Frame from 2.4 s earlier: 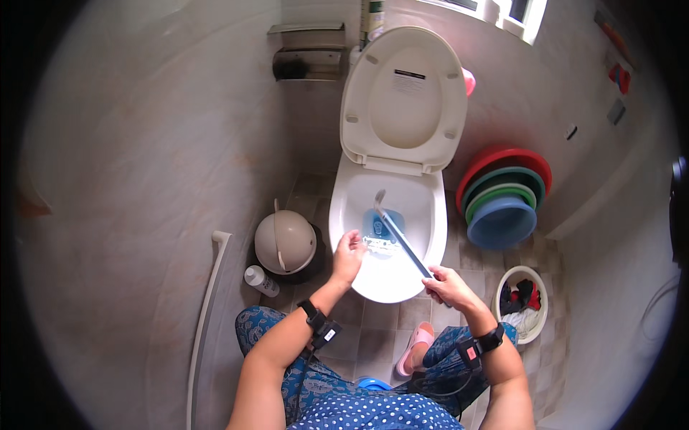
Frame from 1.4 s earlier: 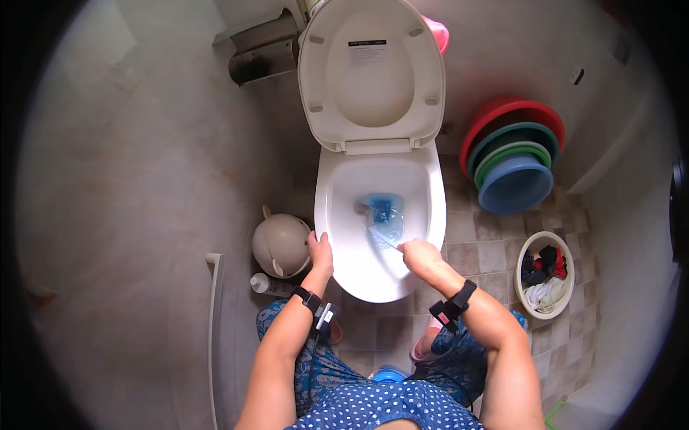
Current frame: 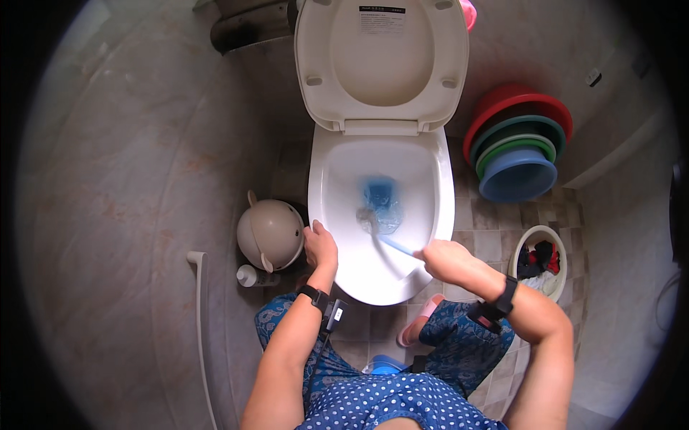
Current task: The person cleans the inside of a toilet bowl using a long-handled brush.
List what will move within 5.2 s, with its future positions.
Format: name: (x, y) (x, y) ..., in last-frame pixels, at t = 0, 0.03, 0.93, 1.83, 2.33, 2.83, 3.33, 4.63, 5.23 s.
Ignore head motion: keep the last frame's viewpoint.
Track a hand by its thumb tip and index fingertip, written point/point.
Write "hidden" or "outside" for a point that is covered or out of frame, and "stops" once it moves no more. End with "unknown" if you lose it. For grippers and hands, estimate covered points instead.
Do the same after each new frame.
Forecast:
light blue toilet brush: (398, 246) (399, 252) (411, 218) (415, 201) (414, 198) (442, 179) (445, 179) (393, 243) (387, 217)
right hand: (430, 261)/(426, 262) (433, 266)/(429, 267) (437, 235)/(440, 235) (442, 208)/(444, 210) (442, 207)/(444, 208) (476, 202)/(473, 190) (477, 198)/(472, 188) (409, 274)/(404, 255) (404, 260)/(400, 242)

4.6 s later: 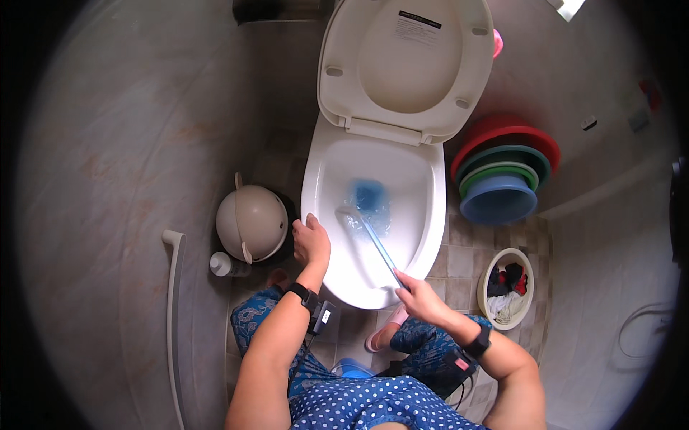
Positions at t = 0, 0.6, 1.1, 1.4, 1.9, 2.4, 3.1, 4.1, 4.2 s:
light blue toilet brush: (381, 249) (378, 224) (371, 236) (385, 291) (381, 287) (378, 283) (396, 234) (395, 243) (397, 244)
left hand: (309, 215)/(302, 224) (311, 215)/(303, 223) (305, 215)/(300, 225) (296, 214)/(294, 222) (286, 214)/(288, 218) (287, 215)/(286, 220) (290, 214)/(287, 219) (294, 215)/(288, 221) (296, 215)/(290, 221)
right hand: (395, 282)/(390, 262) (390, 267)/(386, 250) (387, 279)/(379, 260) (415, 329)/(400, 306) (404, 322)/(389, 299) (401, 321)/(386, 297) (403, 268)/(395, 253) (416, 277)/(403, 262) (421, 280)/(408, 267)

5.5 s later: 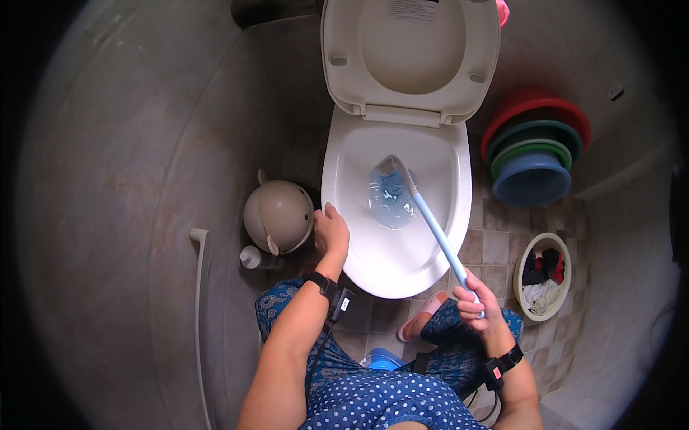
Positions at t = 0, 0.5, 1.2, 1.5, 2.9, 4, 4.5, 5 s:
light blue toilet brush: (434, 227) (419, 221) (408, 205) (403, 171) (421, 167) (427, 166) (422, 183) (417, 203)
right hand: (465, 276)/(452, 261) (439, 256)/(433, 243) (453, 230)/(437, 213) (431, 188)/(419, 178) (456, 203)/(442, 183) (469, 204)/(461, 186) (460, 210)/(449, 195) (430, 235)/(430, 223)

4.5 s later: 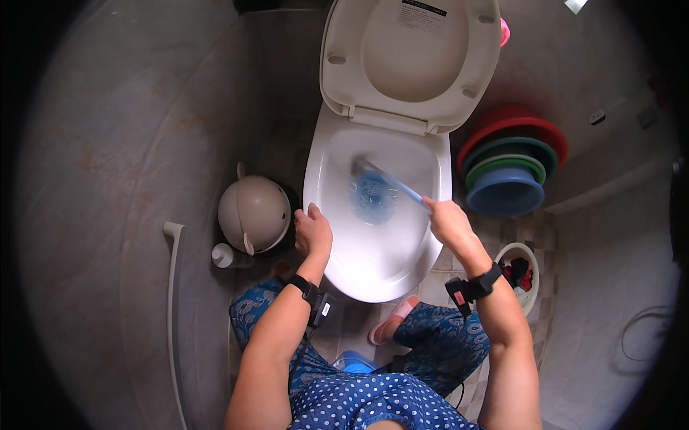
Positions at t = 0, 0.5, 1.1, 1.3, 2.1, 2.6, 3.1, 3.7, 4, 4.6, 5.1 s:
light blue toilet brush: (405, 189) (399, 209) (378, 225) (386, 197) (396, 214) (427, 204) (421, 212) (403, 194) (405, 196) (417, 199) (408, 211)
left hand: (311, 204)/(304, 213) (311, 205)/(305, 215) (312, 203)/(304, 212) (313, 204)/(305, 213) (319, 204)/(314, 215) (328, 208)/(304, 206) (391, 230)/(380, 221) (396, 239)/(387, 230) (400, 241)/(391, 232) (399, 242)/(389, 231) (397, 246)/(388, 236)
right hand: (441, 219)/(430, 203) (410, 242)/(410, 229) (388, 262)/(385, 243) (397, 235)/(394, 220) (399, 218)/(394, 223) (426, 212)/(426, 221) (424, 223)/(420, 231) (413, 215)/(416, 215) (407, 211)/(407, 210) (423, 218)/(419, 212) (412, 229)/(410, 220)

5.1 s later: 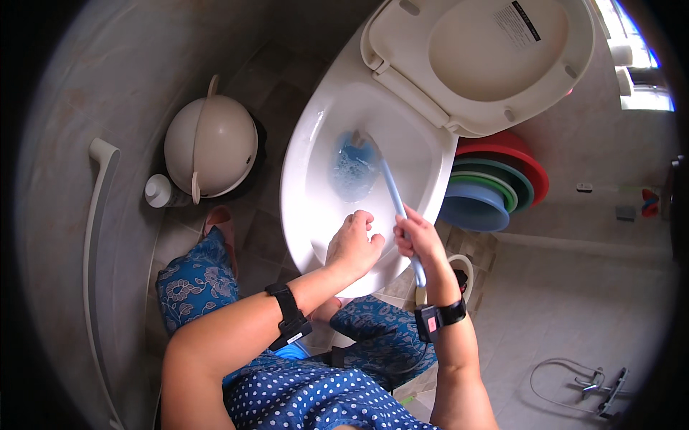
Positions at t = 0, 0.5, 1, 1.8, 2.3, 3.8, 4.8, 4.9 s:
light blue toilet brush: (396, 200) (359, 210) (361, 199) (435, 200) (428, 208) (420, 193) (401, 192) (388, 198)
left hand: (377, 236)/(367, 221) (375, 239)/(368, 222) (372, 235)/(364, 216) (376, 248)/(369, 232) (379, 252)/(372, 235) (387, 256)/(382, 238) stops
right hand: (396, 221)/(394, 209) (375, 264)/(375, 241) (373, 244)/(373, 214) (461, 244)/(450, 215) (461, 245)/(447, 217) (453, 237)/(439, 210) (423, 234)/(414, 206) (406, 239)/(400, 214)

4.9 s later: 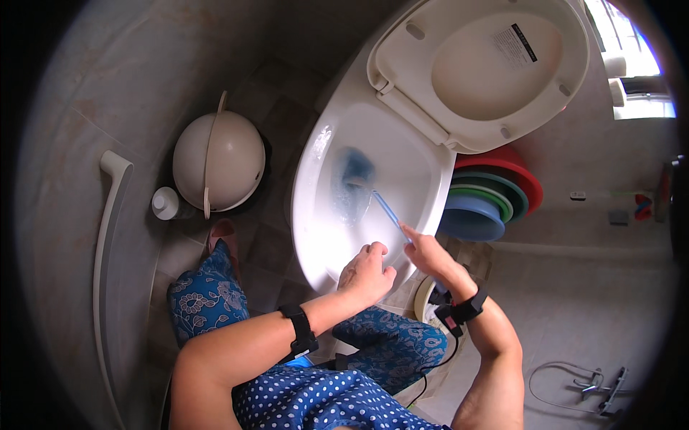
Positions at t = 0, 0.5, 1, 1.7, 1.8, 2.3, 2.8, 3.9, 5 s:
light blue toilet brush: (389, 212) (413, 240) (426, 228) (437, 208) (442, 211) (429, 207) (414, 208) (433, 238) (421, 252)
left hand: (389, 268)/(382, 251) (387, 268)/(381, 252) (385, 268)/(378, 251) (383, 269)/(377, 251) (383, 268)/(378, 251) (387, 269)/(380, 252) (387, 268)/(379, 251) (373, 293)/(368, 279) (380, 332)/(379, 322)
right hand: (406, 251)/(400, 226) (443, 248)/(418, 230) (431, 238)/(430, 230) (441, 227)/(439, 213) (437, 227)/(436, 213) (423, 222)/(421, 208) (410, 225)/(407, 213) (435, 242)/(435, 237) (444, 245)/(432, 258)

